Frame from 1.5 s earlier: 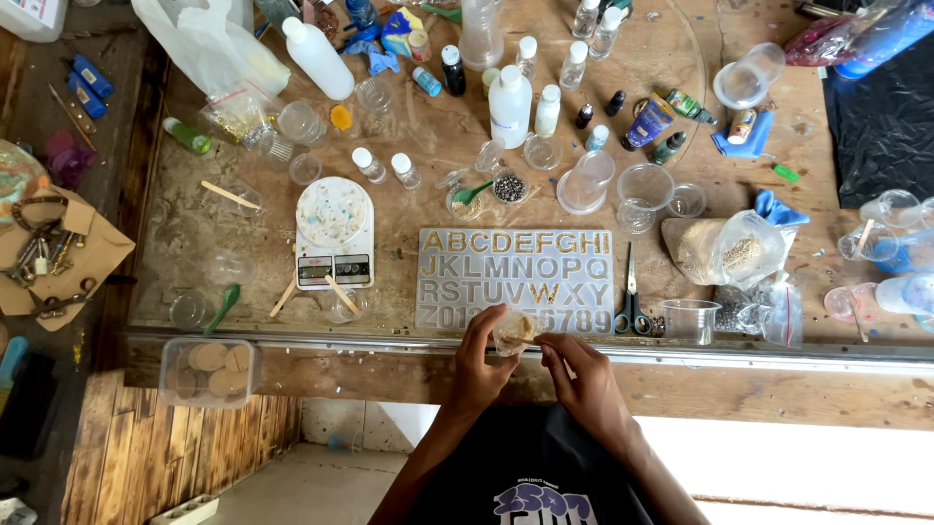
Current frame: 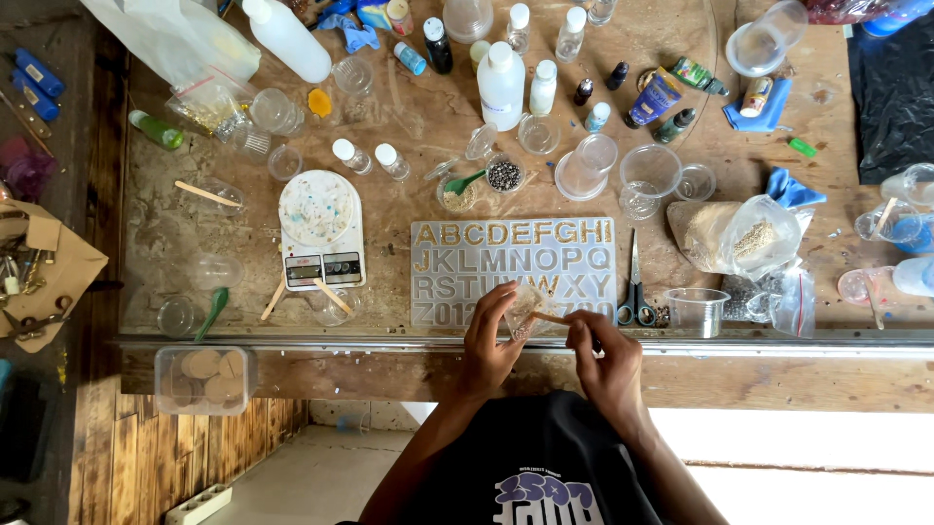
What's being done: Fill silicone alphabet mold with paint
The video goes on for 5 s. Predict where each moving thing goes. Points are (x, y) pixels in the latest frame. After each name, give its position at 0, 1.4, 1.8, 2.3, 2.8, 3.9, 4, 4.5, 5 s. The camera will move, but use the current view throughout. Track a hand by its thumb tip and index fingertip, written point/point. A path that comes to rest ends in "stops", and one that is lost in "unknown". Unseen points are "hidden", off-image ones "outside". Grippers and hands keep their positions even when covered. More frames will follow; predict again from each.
small clear plastic cup of gold mixture: (521, 309) (521, 279) (540, 243) (541, 237) (542, 238) (529, 235) (506, 240) (456, 290) (448, 294)
wooden craft stick: (555, 319) (587, 242) (574, 232) (578, 232) (579, 232) (581, 233) (581, 234) (573, 235) (571, 234)
left hand: (533, 320)/(517, 295) (519, 294)/(504, 260) (528, 255)/(533, 223) (531, 254)/(534, 221) (531, 253)/(536, 221) (523, 252)/(518, 218) (509, 260)/(491, 228) (471, 305)/(443, 276) (462, 304)/(435, 280)
right hand: (577, 321)/(561, 321) (620, 245)/(607, 245) (593, 237)/(583, 233) (596, 236)/(585, 233) (602, 238)/(591, 235) (605, 240)/(594, 236) (603, 241)/(592, 237) (587, 239)/(578, 236) (583, 239)/(576, 237)

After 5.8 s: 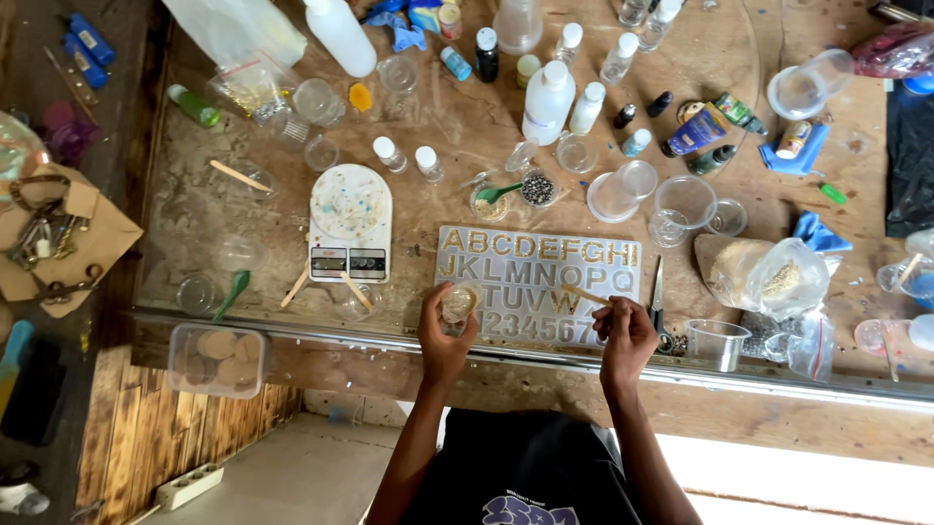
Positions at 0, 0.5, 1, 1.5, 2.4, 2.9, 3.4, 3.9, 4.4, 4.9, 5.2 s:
small clear plastic cup of gold mixture: (457, 305) (417, 311) (394, 312) (394, 309) (394, 309) (400, 311) (399, 315) (401, 321) (423, 309) (456, 280) (473, 264)
wooden craft stick: (587, 295) (536, 300) (497, 310) (484, 312) (488, 317) (488, 316) (487, 322) (424, 316) (468, 304) (492, 284) (513, 272)
left hand: (473, 316)/(446, 288) (431, 324)/(406, 295) (401, 332)/(380, 290) (398, 328)/(382, 289) (406, 327)/(383, 283) (408, 328)/(396, 292) (411, 327)/(397, 294) (418, 332)/(402, 295) (437, 320)/(428, 287) (470, 299)/(464, 261) (483, 281)/(479, 248)
right hand: (626, 300)/(611, 298) (573, 304)/(558, 303) (530, 317)/(518, 315) (519, 319)/(509, 316) (520, 319)/(509, 318) (522, 320)/(511, 317) (523, 326)/(510, 322) (438, 328)/(425, 327) (500, 296)/(483, 297) (522, 281)/(511, 278) (543, 275)/(533, 272)

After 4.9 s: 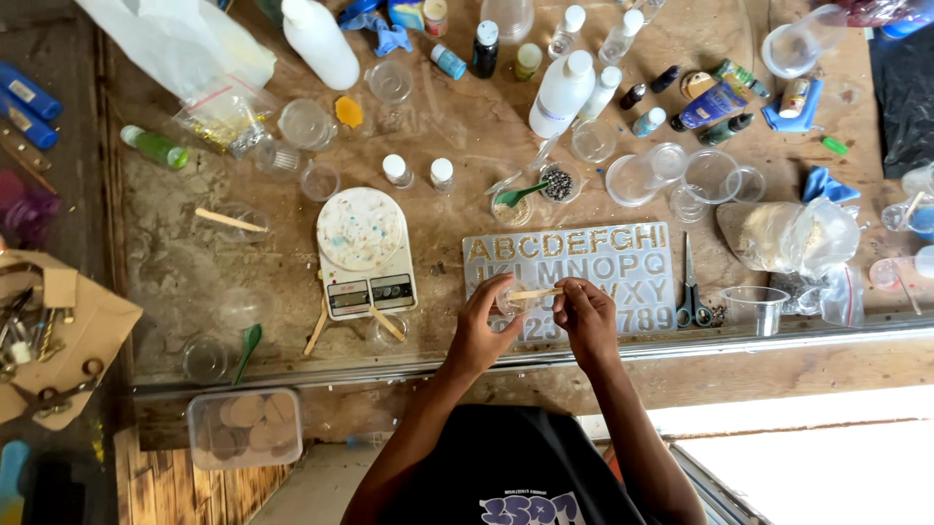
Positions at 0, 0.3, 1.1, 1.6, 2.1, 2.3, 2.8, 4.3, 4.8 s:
small clear plastic cup of gold mixture: (509, 299) (519, 278) (526, 254) (524, 256) (520, 258) (519, 259) (518, 258) (511, 261) (509, 262)
wooden craft stick: (537, 293) (552, 276) (573, 255) (571, 256) (566, 256) (565, 257) (564, 253) stops
left hand: (522, 315)/(511, 277) (529, 292)/(520, 259) (525, 272)/(522, 240) (520, 275)/(518, 242) (518, 277)/(517, 243) (517, 279)/(516, 244) (516, 279)/(515, 245) (509, 283)/(506, 248) (508, 282)/(505, 247)
right hand: (569, 285)/(556, 283) (584, 274)/(573, 272) (606, 258)/(592, 258) (604, 259)/(589, 258) (590, 262)/(579, 260) (588, 263)/(577, 261) (580, 263)/(570, 263) (574, 256)/(565, 256) (576, 255)/(566, 253)

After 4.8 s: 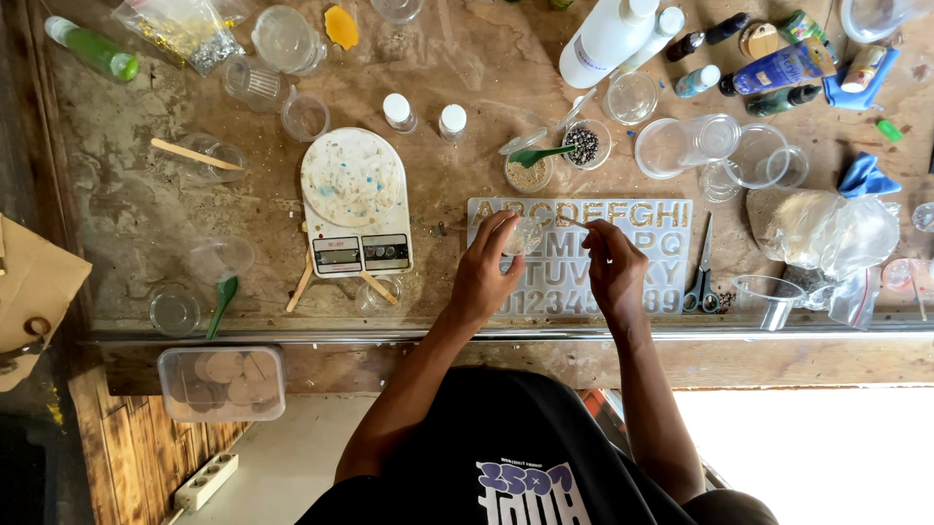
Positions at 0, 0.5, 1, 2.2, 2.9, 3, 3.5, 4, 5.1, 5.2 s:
right hand: (596, 231)/(585, 228) (599, 234)/(588, 229) (594, 240)/(582, 236) (592, 237)/(578, 238) (593, 236)/(580, 237) (589, 235)/(577, 238) (586, 235)/(573, 235) (588, 234)/(574, 229) (605, 233)/(591, 224) (619, 232)/(604, 226)

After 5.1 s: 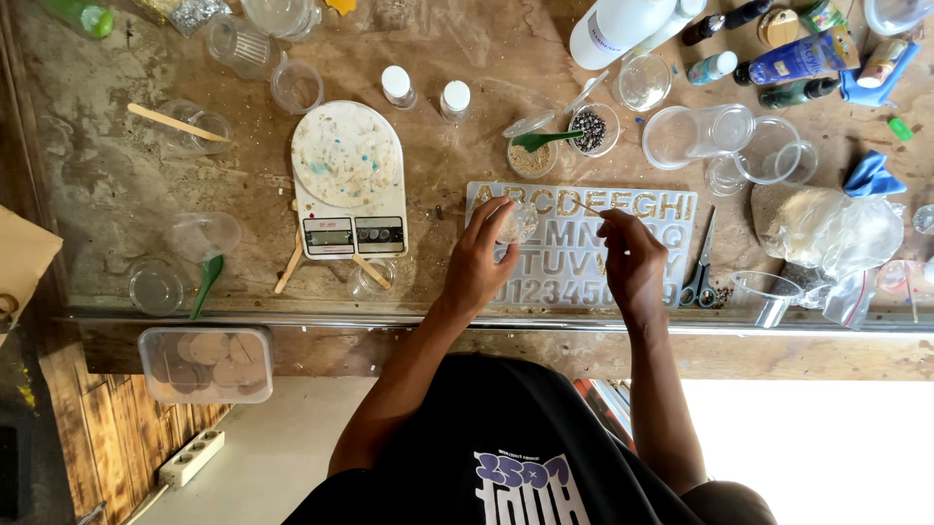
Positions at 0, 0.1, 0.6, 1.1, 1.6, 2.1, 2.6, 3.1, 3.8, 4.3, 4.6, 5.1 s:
small clear plastic cup of gold mixture: (515, 222) (518, 225) (489, 256) (480, 259) (479, 284) (479, 275) (466, 268) (469, 265) (465, 267) (463, 265) (480, 275) (613, 279)
wooden craft stick: (588, 209) (598, 211) (583, 218) (589, 216) (628, 228) (642, 269) (646, 267) (641, 263) (626, 267) (617, 268) (628, 281) (654, 282)
left hand: (511, 242)/(514, 204) (511, 246)/(514, 208) (491, 271)/(485, 236) (483, 277)/(474, 242) (493, 301)/(474, 262) (496, 287)/(472, 260) (482, 279)/(451, 259) (483, 276)/(454, 256) (481, 276)/(447, 257) (480, 275)/(446, 257) (488, 284)/(468, 263) (614, 288)/(613, 258)
right hand: (610, 225)/(596, 215) (624, 224)/(609, 217) (601, 229)/(587, 230) (608, 228)/(594, 227) (671, 237)/(652, 234) (687, 272)/(669, 270) (689, 265)/(670, 265) (682, 266)/(664, 265) (663, 270)/(645, 268) (654, 273)/(638, 272) (674, 286)/(653, 284) (672, 290)/(660, 287)

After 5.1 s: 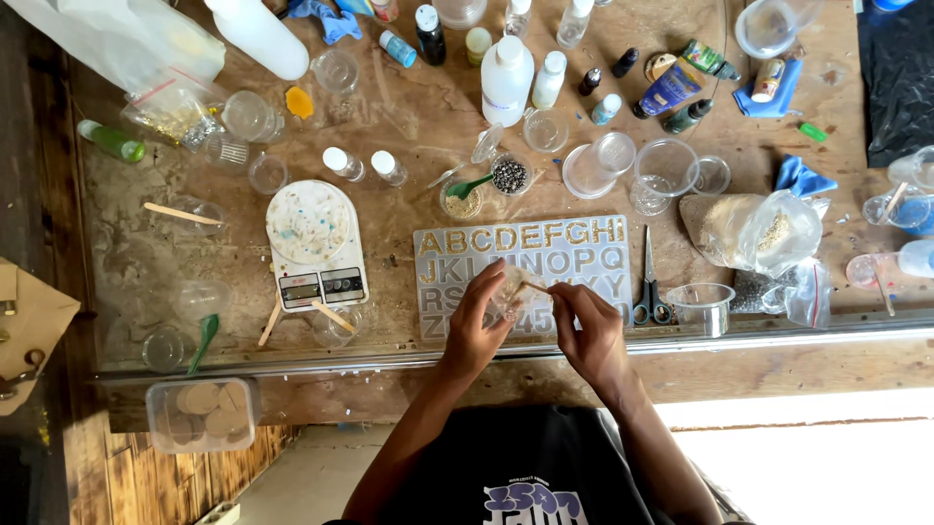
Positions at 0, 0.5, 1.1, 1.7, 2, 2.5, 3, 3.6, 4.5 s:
small clear plastic cup of gold mixture: (512, 293) (525, 279) (528, 285) (525, 286) (501, 266) (527, 258) (529, 253) (531, 252) (498, 249)
wooden craft stick: (537, 289) (542, 288) (542, 293) (544, 301) (587, 267) (564, 247) stops
left hand: (520, 303)/(503, 273) (529, 297)/(514, 267) (533, 301)/(521, 266) (529, 302)/(515, 268) (503, 286)/(487, 253) (522, 276)/(527, 241) (522, 274)/(529, 239) (525, 272)/(531, 238) (505, 270)/(484, 236)
right hand: (554, 294)/(543, 293) (581, 280)/(562, 286) (567, 291)/(552, 292) (585, 300)/(570, 298) (627, 271)/(610, 268) (582, 250)/(571, 248) (590, 250)/(578, 247) stops

